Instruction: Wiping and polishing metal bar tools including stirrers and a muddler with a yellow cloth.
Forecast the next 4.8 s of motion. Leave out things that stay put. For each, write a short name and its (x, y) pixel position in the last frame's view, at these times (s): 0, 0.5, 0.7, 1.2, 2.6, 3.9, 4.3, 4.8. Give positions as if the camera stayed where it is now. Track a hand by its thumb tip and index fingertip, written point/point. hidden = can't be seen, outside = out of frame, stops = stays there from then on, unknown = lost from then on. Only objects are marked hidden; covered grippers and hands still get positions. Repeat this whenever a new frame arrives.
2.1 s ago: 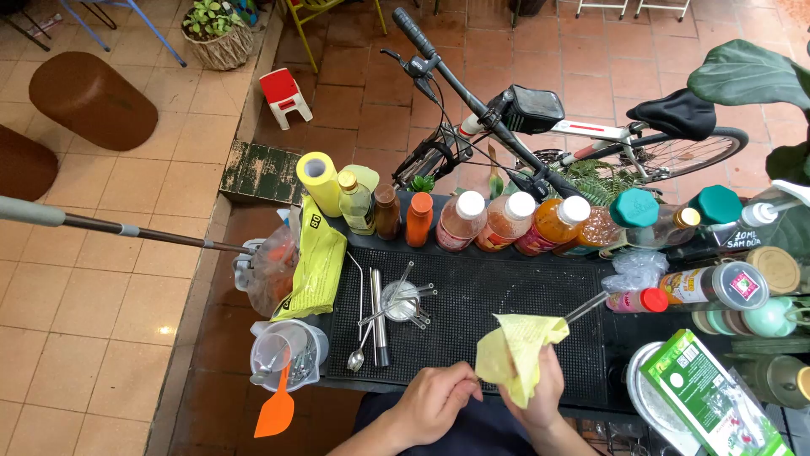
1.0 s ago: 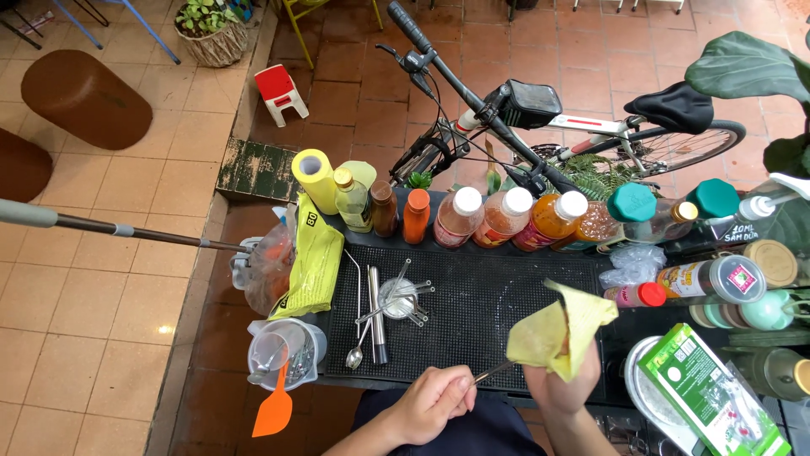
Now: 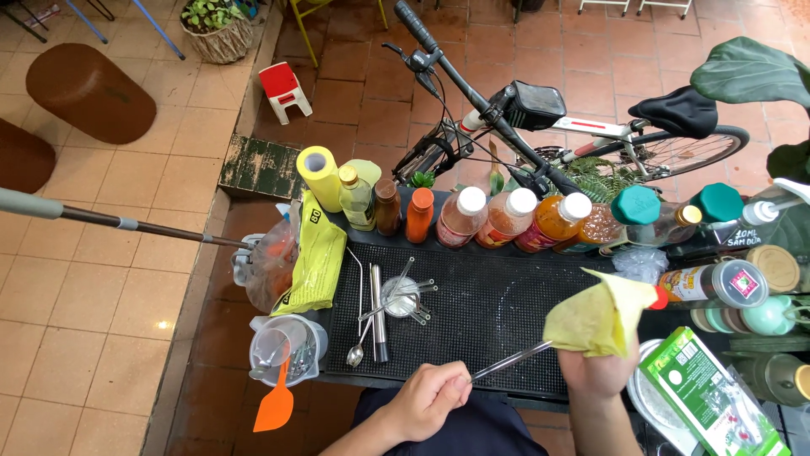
yellow cloth: (600, 315) (595, 313) (596, 312) (585, 314) (499, 340) (612, 319) (602, 309) (630, 277)
straight clear glass straw: (529, 353) (526, 363) (530, 375) (523, 377) (540, 292) (503, 353) (507, 344) (454, 288)
left hand: (465, 378)/(458, 399) (471, 420)/(492, 401) (479, 446)/(496, 407) (468, 449)/(471, 394) (483, 405)/(486, 388) (421, 372)/(419, 368) (433, 366)/(449, 351) (420, 353)/(429, 360)
right hand: (631, 310)/(602, 299) (619, 305)/(605, 279) (625, 296)/(603, 274) (610, 303)/(589, 279) (523, 328)/(484, 325) (644, 318)/(628, 285) (619, 305)/(605, 294) (625, 308)/(648, 280)

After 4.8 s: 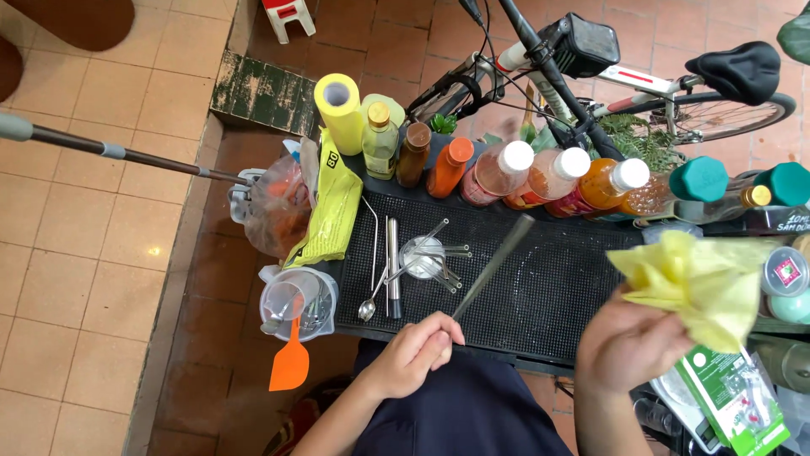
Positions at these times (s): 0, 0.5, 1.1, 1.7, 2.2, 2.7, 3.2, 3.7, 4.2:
yellow cloth: (694, 281) (507, 326) (582, 286) (639, 286) (506, 330) (442, 400) (442, 387) (463, 381) (558, 329)
straight clear glass straw: (489, 270) (549, 297) (516, 327) (534, 334) (558, 295) (411, 370) (375, 354) (434, 357) (396, 300)
left hand: (448, 336)/(455, 343) (471, 353)/(477, 353) (482, 354)/(486, 354) (470, 370)/(477, 369) (463, 368)/(466, 366) (396, 388)/(423, 340) (363, 352)/(261, 320) (423, 355)/(415, 341) (368, 315)/(355, 320)
right hand: (684, 314)/(714, 286) (505, 337)/(514, 307) (576, 295)/(577, 288) (632, 294)/(624, 295) (509, 336)/(495, 314) (454, 395)/(437, 407) (462, 395)/(440, 372) (480, 382)/(459, 380) (569, 347)/(559, 320)

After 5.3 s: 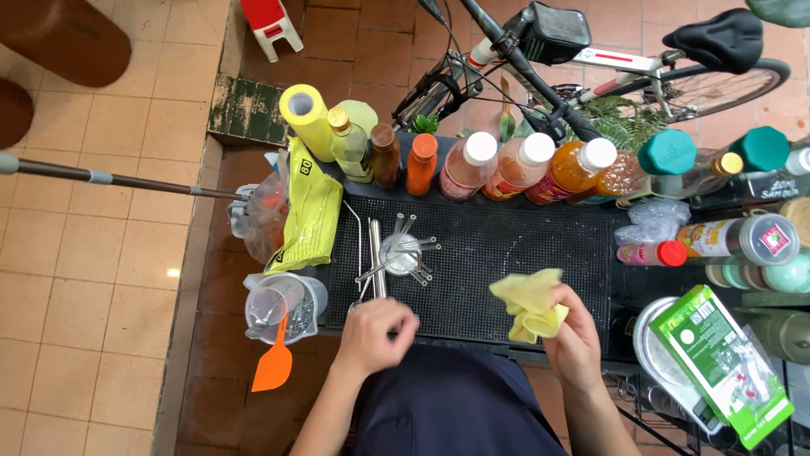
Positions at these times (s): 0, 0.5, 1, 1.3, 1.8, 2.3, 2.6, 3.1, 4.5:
yellow cloth: (532, 304) (532, 291) (525, 290) (523, 293) (494, 297) (461, 308) (523, 289) (492, 292) (530, 296)
bent metal straw: (359, 244) (362, 238) (332, 233) (315, 273) (362, 340) (404, 336) (438, 312) (481, 312) hidden
left hand: (412, 318)/(406, 322) (367, 262)/(355, 256) (356, 259)/(348, 256) (342, 270)/(339, 267) (390, 332)/(381, 327) (432, 337)/(418, 317) (431, 327)/(440, 326) (464, 329)/(480, 329) (481, 352)/(473, 371)
right hand: (548, 317)/(546, 305) (547, 306)/(546, 294) (545, 307)/(542, 265) (540, 308)/(537, 272) (520, 331)/(510, 286) (482, 327)/(483, 311) (507, 319)/(498, 316) (538, 336)/(484, 328) (554, 304)/(540, 284)

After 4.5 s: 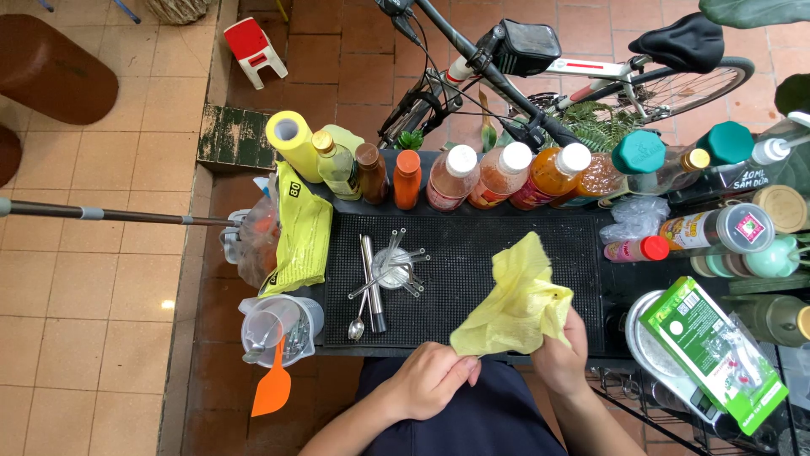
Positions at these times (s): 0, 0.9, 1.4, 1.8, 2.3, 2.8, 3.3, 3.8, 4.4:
yellow cloth: (519, 304) (513, 284) (487, 284) (437, 314) (538, 272) (578, 275) (608, 246) (535, 283) (547, 282)
bent metal straw: hidden (518, 313) (532, 297) (511, 303) (496, 332) (510, 347) (501, 345) (480, 354) (505, 339)
left hand: (472, 363)/(467, 382) (461, 350)/(469, 355) (457, 347)/(474, 344) (449, 345)/(455, 354) (446, 364)/(425, 371) (435, 373)/(420, 380) (433, 364)/(427, 375) (451, 364)/(443, 370) (450, 361)/(442, 371)
right hand: (542, 310)/(527, 291) (538, 301)/(532, 275) (510, 313)/(502, 293) (459, 343)/(446, 341) (569, 273)/(543, 252) (597, 285)/(579, 252) (635, 274)/(617, 231) (579, 287)/(555, 256) (580, 286)/(549, 251)

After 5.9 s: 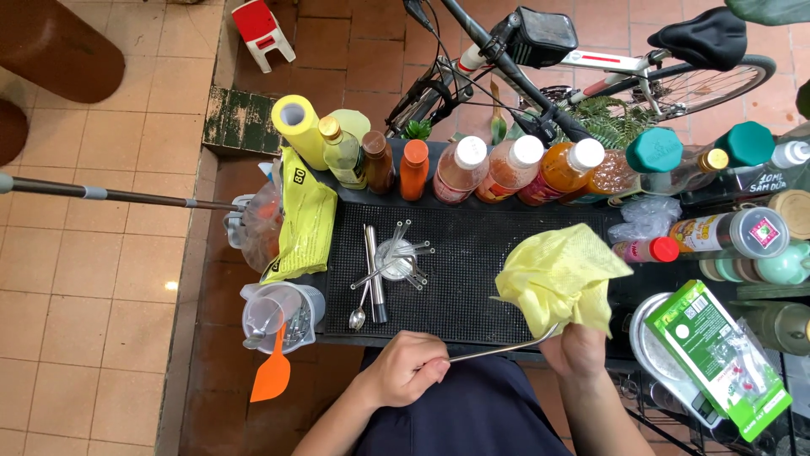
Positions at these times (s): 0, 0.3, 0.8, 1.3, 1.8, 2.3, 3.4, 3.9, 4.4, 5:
yellow cloth: (559, 279) (534, 289) (532, 271) (470, 309) (516, 277) (565, 283) (485, 294) (513, 272) (578, 269) (508, 279)
bent metal straw: (506, 348) (494, 336) (504, 330) (549, 306) (497, 317) (493, 341) (525, 308) (496, 314) (495, 344) (487, 325)
left hand: (448, 365)/(433, 373) (447, 353)/(432, 365) (447, 380)/(470, 365) (446, 349)/(445, 345) (448, 344)/(444, 342) (425, 351)/(412, 352) (453, 350)/(461, 344) (439, 341)/(425, 352) (426, 358)/(404, 360) (454, 351)/(436, 357)
right hand: (588, 283)/(561, 245) (518, 316)/(520, 273) (539, 295)/(525, 267) (457, 344)/(456, 319) (508, 307)/(504, 291) (597, 303)/(577, 260) (488, 326)/(481, 317) (527, 294)/(516, 271) (595, 286)/(572, 253) (501, 314)/(494, 297)

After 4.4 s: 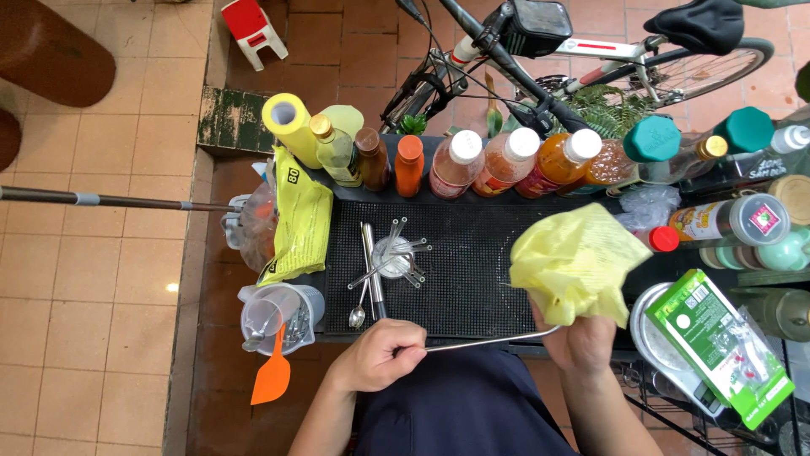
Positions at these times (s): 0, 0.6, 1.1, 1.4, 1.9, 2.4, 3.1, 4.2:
yellow cloth: (576, 262) (506, 273) (458, 272) (537, 245) (555, 251) (474, 288) (551, 258) (456, 298)
bent metal straw: (494, 339) (486, 320) (513, 276) (502, 318) (500, 323) (515, 289) (500, 329) (534, 294)
left hand: (424, 355)/(403, 357) (453, 347)/(435, 353) (441, 327)/(449, 323) (435, 344)/(422, 350) (431, 350)/(413, 353) (446, 342)/(434, 349) (425, 348)/(411, 353) (437, 336)/(443, 339)
right hand: (593, 278)/(570, 246) (499, 308)/(493, 292) (467, 305)/(456, 299) (562, 259)/(544, 228) (579, 265)/(559, 226) (472, 314)/(466, 305) (574, 271)/(561, 237) (449, 335)/(444, 322)

